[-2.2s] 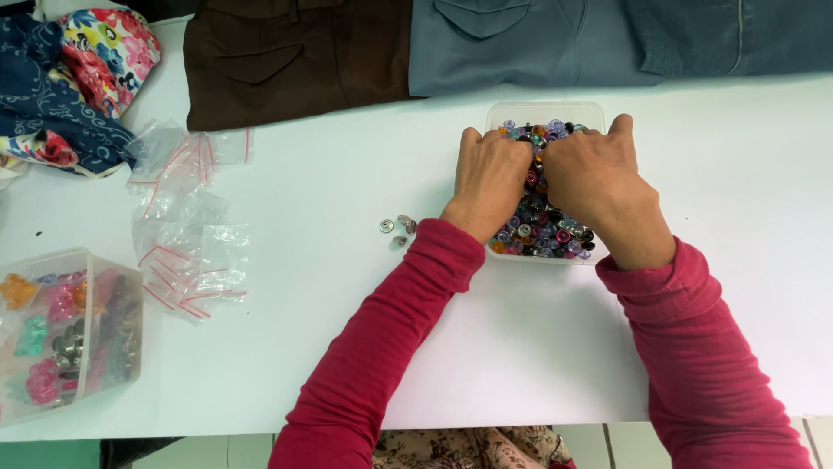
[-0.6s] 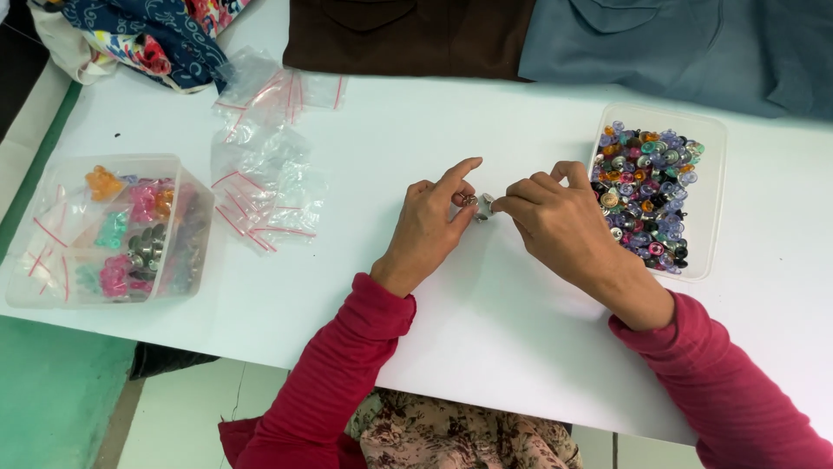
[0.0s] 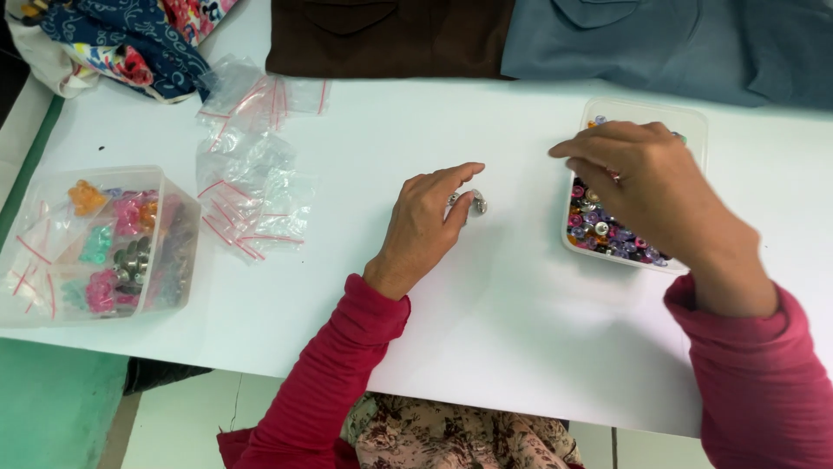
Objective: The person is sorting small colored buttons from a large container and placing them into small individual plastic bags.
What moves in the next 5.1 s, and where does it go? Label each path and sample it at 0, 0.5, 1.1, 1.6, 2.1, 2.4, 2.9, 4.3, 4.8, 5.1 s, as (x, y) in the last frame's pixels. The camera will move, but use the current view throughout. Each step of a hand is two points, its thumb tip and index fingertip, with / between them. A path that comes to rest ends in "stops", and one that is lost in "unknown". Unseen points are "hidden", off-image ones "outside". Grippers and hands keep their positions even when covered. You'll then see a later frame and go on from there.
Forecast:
left hand: (464, 197)/(480, 171) (576, 220)/(579, 248) (574, 168)/(580, 186) (584, 170)/(588, 170) (621, 182)/(626, 191) (606, 177)/(611, 176) (596, 179)/(603, 177) (548, 218)/(586, 227) (565, 181)/(587, 186) (563, 174)/(582, 175)
right hand: (576, 161)/(557, 153) (657, 221)/(652, 242) (655, 173)/(619, 185) (638, 193)/(631, 192) (655, 182)/(631, 190) (661, 170)/(626, 175) (618, 155)/(615, 159) (665, 212)/(623, 227) (694, 160)/(634, 156) (670, 175)/(654, 180)

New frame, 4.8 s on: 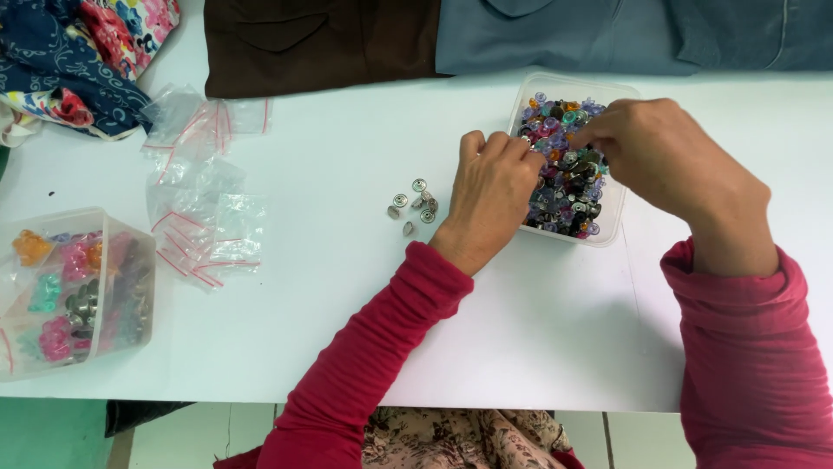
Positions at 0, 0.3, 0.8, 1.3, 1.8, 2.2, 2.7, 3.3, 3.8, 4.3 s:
left hand: (507, 175)/(528, 178) (504, 168)/(523, 167) (543, 153)/(552, 162) (542, 165)/(549, 170) (532, 175)/(544, 175) (540, 170)/(542, 174) (546, 162)/(549, 165) (561, 183)/(553, 186) (557, 187)/(553, 184) (546, 192)/(546, 186)
right hand: (624, 140)/(570, 143) (610, 156)/(597, 163) (606, 163)/(606, 183) (591, 167)/(612, 181) (618, 161)/(584, 171) (597, 160)/(597, 182) (567, 151)/(568, 152) (602, 152)/(586, 177) (593, 169)/(591, 173) (591, 161)/(580, 166)

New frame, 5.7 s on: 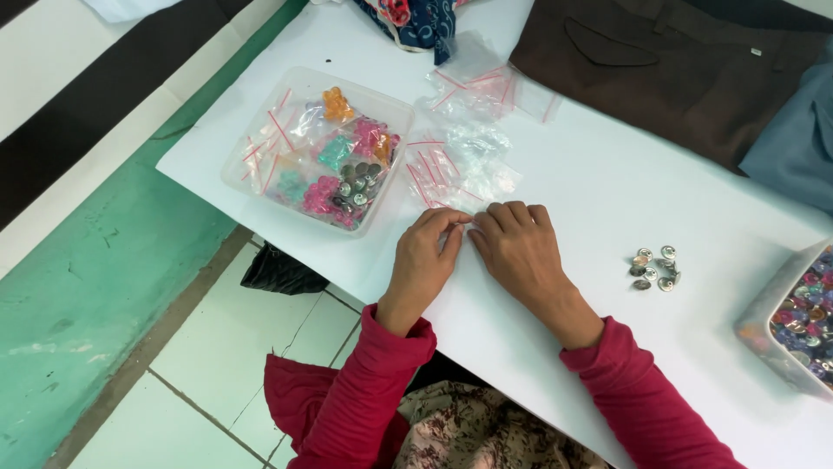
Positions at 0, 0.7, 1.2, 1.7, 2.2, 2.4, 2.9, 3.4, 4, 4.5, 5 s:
small clear zip bag with red seal: (466, 218) (614, 240) (634, 249) (638, 259) (634, 253) (633, 257) (618, 233) (617, 239) (618, 249) (638, 250) (642, 226)
left hand: (461, 227)/(470, 218) (602, 238)/(600, 232) (627, 244)/(622, 243) (629, 255)/(627, 257) (629, 282)/(669, 232) (629, 282)/(671, 231) (622, 256)/(647, 205) (620, 258)/(648, 211) (621, 268)/(653, 224) (642, 273)/(672, 224) (652, 251)/(668, 193)
right hand: (477, 231)/(482, 221) (631, 247)/(624, 240) (657, 269)/(666, 258) (623, 277)/(635, 270) (643, 277)/(635, 279) (649, 271)/(643, 270) (702, 253)/(696, 243) (633, 275)/(648, 260) (662, 262)/(661, 255) (693, 256)/(694, 247) (653, 264)/(651, 259)

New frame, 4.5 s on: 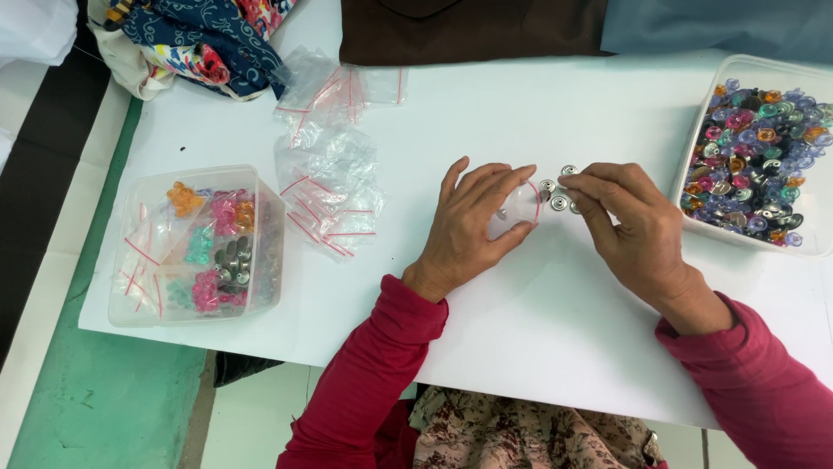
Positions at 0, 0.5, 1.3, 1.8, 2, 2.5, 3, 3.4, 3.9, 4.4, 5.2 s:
small clear zip bag with red seal: (518, 207) (500, 188) (517, 205) (514, 207) (514, 207) (514, 209) (510, 202) (513, 202) (523, 213) stops
left hand: (536, 226)/(531, 170) (526, 206)/(504, 146) (530, 222)/(528, 166) (527, 223)/(527, 167) (526, 223)/(527, 167) (527, 225)/(528, 169) (534, 216)/(520, 161) (528, 211)/(521, 162) (534, 220)/(536, 177) (536, 229)/(537, 174) (537, 230)/(537, 174)
right hand: (572, 189)/(566, 180) (554, 204)/(550, 200) (548, 216)/(545, 212) (557, 211)/(550, 206) (562, 205)/(553, 199) (561, 203)/(554, 200) (601, 169)/(588, 159) (570, 214)/(575, 183) (571, 203)/(561, 187) (557, 200)/(560, 187) (581, 186)/(568, 178)

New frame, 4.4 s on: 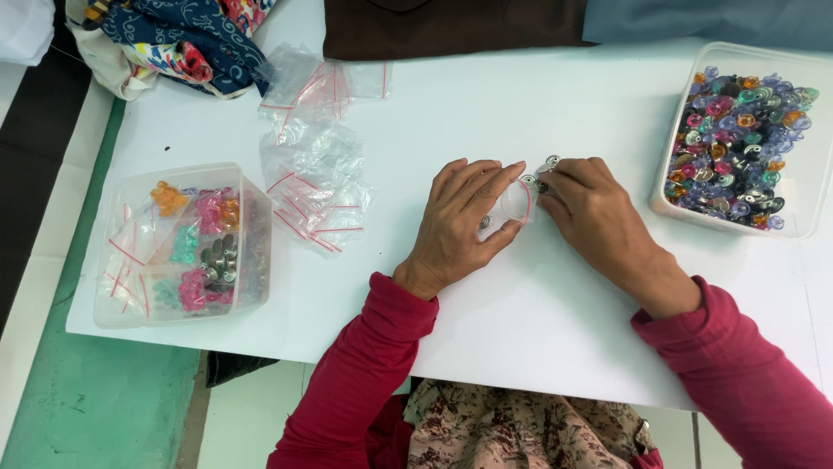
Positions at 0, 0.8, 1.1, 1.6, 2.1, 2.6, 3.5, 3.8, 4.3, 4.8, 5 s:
small clear zip bag with red seal: (509, 205) (508, 208) (502, 204) (503, 206) (505, 215) (503, 207) (508, 209) (510, 216) (512, 211) (548, 208) (544, 201)
silver metal button: (553, 160) (553, 160) (553, 160) (557, 186) (524, 205) hidden hidden hidden hidden hidden hidden
left hand: (523, 222)/(520, 167) (523, 223)/(520, 167) (520, 220)/(513, 164) (518, 223)/(515, 166) (525, 225)/(523, 169) (518, 223)/(513, 165) (524, 223)/(522, 167) (529, 227)/(527, 170) (527, 226)/(524, 166) (537, 228)/(513, 151) (516, 209)/(512, 158)
right hand: (543, 192)/(546, 180) (564, 177)/(551, 169) (569, 169)/(561, 140) (562, 181)/(561, 179) (529, 211)/(523, 196) (529, 193)/(518, 189) (555, 187)/(536, 183) (537, 204)/(520, 198) (540, 209)/(537, 189) (560, 195)/(570, 160) (554, 190)/(551, 162)

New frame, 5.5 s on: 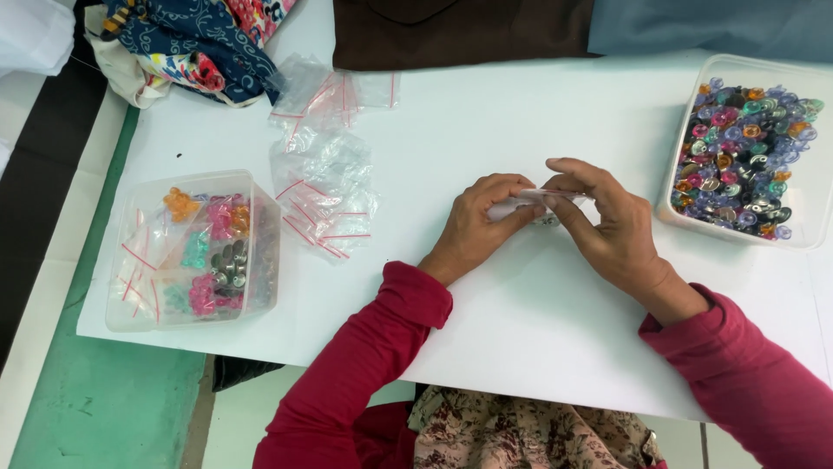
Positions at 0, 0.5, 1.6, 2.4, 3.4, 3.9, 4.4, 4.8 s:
small clear zip bag with red seal: (544, 206) (542, 181) (541, 181) (536, 193) (536, 180) (522, 175) (526, 184) (534, 190)
left hand: (541, 210)/(537, 195) (533, 178)/(527, 180) (530, 204)/(528, 160) (529, 210)/(531, 164) (519, 182)/(514, 188) (524, 184)/(519, 189) (522, 185)/(518, 192) (536, 196)/(526, 203)
right hand: (554, 199)/(555, 161) (540, 169)/(540, 177) (536, 191)/(534, 186) (538, 196)/(537, 179) (544, 181)/(544, 186) (537, 178)/(534, 186) (539, 180)/(535, 191) (535, 186)/(536, 188)

